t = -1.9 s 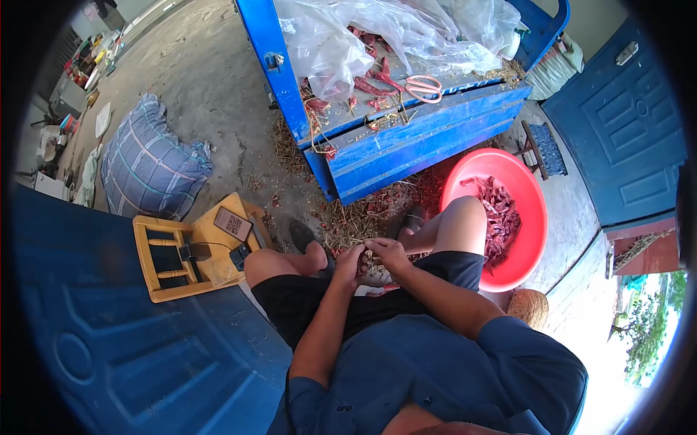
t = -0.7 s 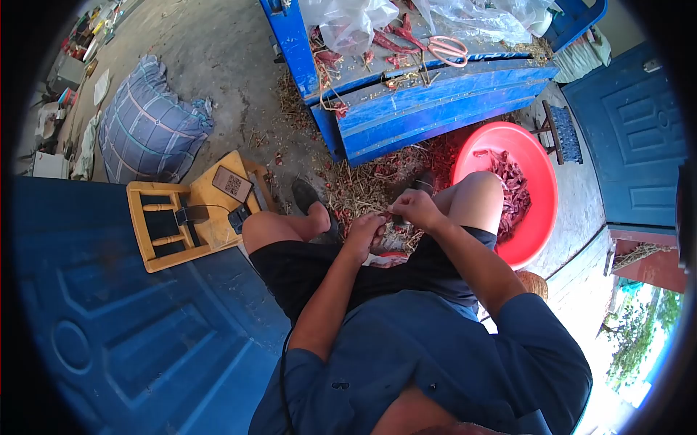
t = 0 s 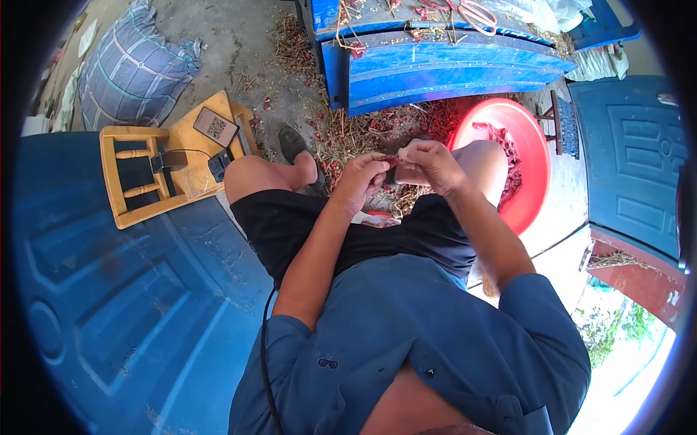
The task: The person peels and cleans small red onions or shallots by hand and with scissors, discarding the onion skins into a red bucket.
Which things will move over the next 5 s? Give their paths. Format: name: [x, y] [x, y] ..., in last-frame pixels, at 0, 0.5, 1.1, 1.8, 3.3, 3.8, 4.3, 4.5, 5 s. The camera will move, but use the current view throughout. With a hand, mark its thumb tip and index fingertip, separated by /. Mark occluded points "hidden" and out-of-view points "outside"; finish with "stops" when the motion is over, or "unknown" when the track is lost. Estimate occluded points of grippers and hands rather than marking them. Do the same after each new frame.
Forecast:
dried red chili pepper: [392, 162] [376, 170] [509, 123] hidden hidden hidden hidden hidden hidden
dried red chili pepper: outside outside outside outside [357, 185] [355, 180] [366, 189] [369, 189] [372, 181]
left hand: [385, 167]/[392, 164] [370, 171]/[373, 168] [375, 178]/[377, 175] [362, 170]/[363, 167] [355, 169]/[362, 170] [352, 168]/[360, 172] [369, 175]/[374, 182] [374, 179]/[377, 185] [374, 176]/[376, 184]
right hand: [401, 156]/[403, 165] [399, 167]/[398, 146] [525, 135]/[527, 130] outside [365, 197]/[365, 185] [361, 186]/[363, 180] [375, 173]/[372, 177] [377, 169]/[373, 172] [378, 175]/[379, 172]

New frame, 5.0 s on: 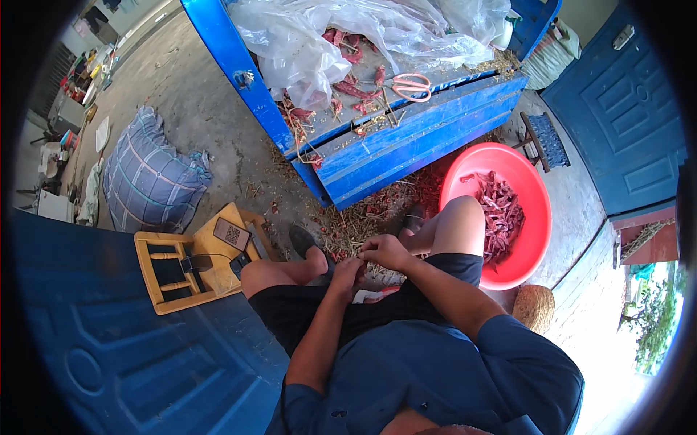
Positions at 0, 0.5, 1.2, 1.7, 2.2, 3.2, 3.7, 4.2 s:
dried red chili pepper: [363, 262] [364, 265] [367, 245] [368, 249] [355, 242] [372, 247] hidden hidden
left hand: [361, 259]/[363, 264] [364, 261]/[366, 266] [364, 249]/[366, 251] [365, 254]/[367, 252] [354, 246]/[357, 243] [365, 254]/[367, 254] [370, 252]/[372, 253] [351, 250]/[354, 251]
right hand: [363, 257]/[364, 254] [366, 259]/[370, 258] [371, 234]/[370, 238] [371, 240]/[376, 238] [358, 240]/[362, 240] [377, 237]/[377, 235] [466, 142]/[467, 131] [377, 78]/[369, 75]

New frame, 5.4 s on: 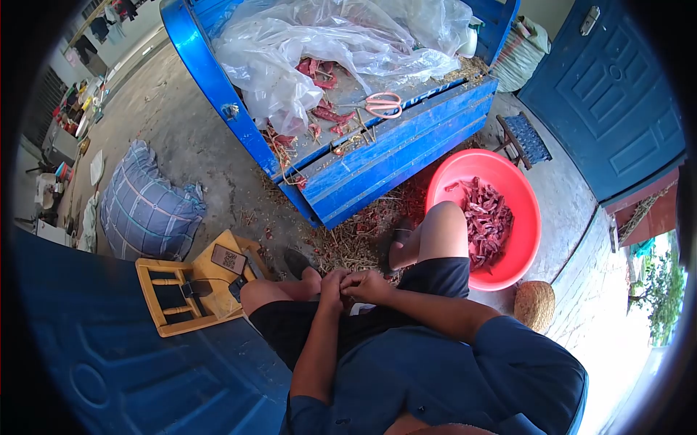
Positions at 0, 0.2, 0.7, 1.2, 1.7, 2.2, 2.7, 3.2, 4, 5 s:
dried red chili pepper: [343, 289] [346, 285] [343, 284] [354, 279] [354, 276] [360, 258] [366, 264] [365, 263] [348, 269] hidden
left hand: [341, 271]/[347, 271] [342, 272]/[349, 272] [338, 270]/[345, 271] [350, 271]/[354, 275] [353, 271]/[352, 275] [356, 261]/[360, 262] [362, 267]/[366, 267] [364, 269]/[369, 266] [345, 268]/[347, 267] [352, 267]/[356, 266]
right hand: [345, 292]/[342, 288] [347, 285]/[345, 277] [343, 280]/[342, 275] [351, 271]/[358, 271] [355, 267]/[355, 265] [360, 250]/[359, 255] [368, 254]/[373, 259] [372, 262]/[370, 259] [376, 236]/[372, 220] [483, 191]/[488, 180]

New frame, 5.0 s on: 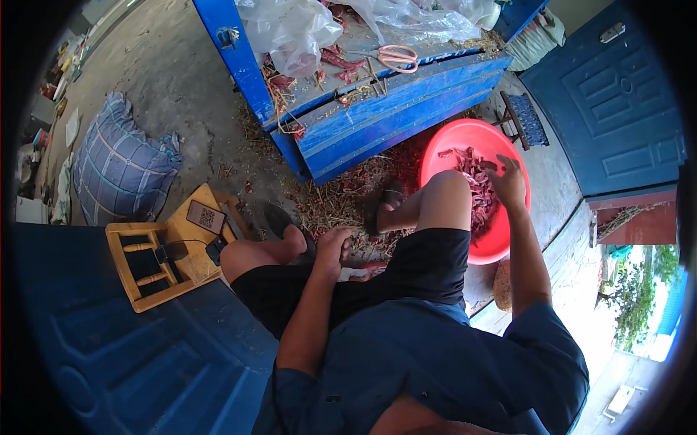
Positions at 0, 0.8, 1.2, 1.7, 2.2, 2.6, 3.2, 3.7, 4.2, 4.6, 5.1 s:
dried red chili pepper: [333, 50] [331, 73] [340, 134] [334, 253] [340, 242] [341, 241] [341, 229] [327, 232] [342, 236] [358, 229] hidden
left hand: [348, 232]/[352, 230] [331, 225]/[334, 225] [336, 228]/[339, 228] [332, 229]/[336, 226] [334, 232]/[340, 236] [337, 232]/[339, 236] [339, 225]/[343, 229] [324, 225]/[328, 229] [338, 231]/[341, 235] [355, 232]/[360, 234] [354, 228]/[358, 231]
right hand: [496, 167]/[501, 156] [327, 82]/[328, 73] [342, 134]/[339, 133] [338, 264]/[335, 258] [342, 236]/[342, 231] [342, 235]/[341, 233] [344, 221]/[343, 222] [384, 203]/[378, 199] [347, 240]/[341, 229] [366, 225]/[367, 223] [449, 125]/[452, 118]

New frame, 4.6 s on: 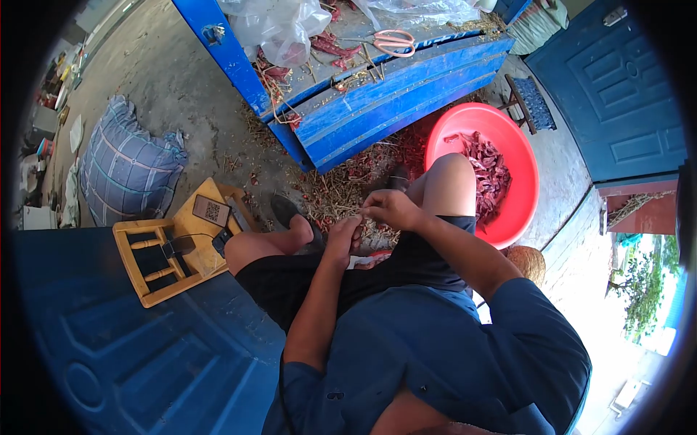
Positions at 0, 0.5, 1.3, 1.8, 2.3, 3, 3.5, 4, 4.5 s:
dried red chili pepper: [333, 48] [333, 48] [320, 73] [342, 137] [343, 254] [344, 239] [350, 229] [355, 217] [335, 215]
left hand: [357, 220]/[362, 222] [356, 215]/[360, 219] [348, 214]/[350, 218] [342, 215]/[345, 218] [342, 220]/[347, 221] [338, 214]/[346, 216] [348, 219]/[352, 221] [358, 221]/[363, 222] [338, 220]/[340, 216]
right hand: [368, 212]/[369, 210] [448, 107]/[452, 101] [330, 69]/[332, 58] [339, 128]/[339, 124] [346, 245]/[344, 242] [345, 224]/[347, 217] [347, 211]/[348, 217] [359, 205]/[360, 213] [384, 197]/[377, 190]

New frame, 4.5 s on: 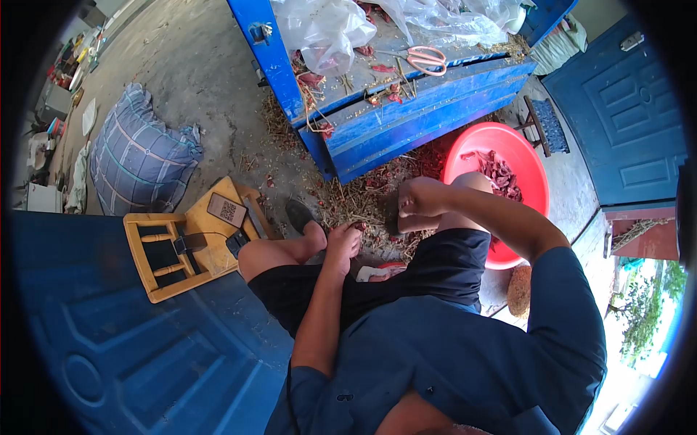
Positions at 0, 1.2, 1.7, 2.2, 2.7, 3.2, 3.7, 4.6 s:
small red chili piece: [381, 69] [381, 69] [393, 62] [404, 76] [413, 65] [484, 135] hidden hidden
left hand: [360, 232]/[363, 228] [375, 235]/[378, 235] [368, 230]/[370, 230] [371, 234]/[372, 235] [370, 233]/[370, 234] [371, 234]/[373, 234] [372, 228]/[374, 228] [369, 233]/[371, 233]
right hand: [408, 213]/[401, 206] [416, 84]/[415, 77] [399, 68]/[399, 60] [412, 74]/[403, 68] [414, 64]/[414, 68] [484, 119]/[481, 131] [388, 67]/[394, 53] [392, 65]/[383, 51]

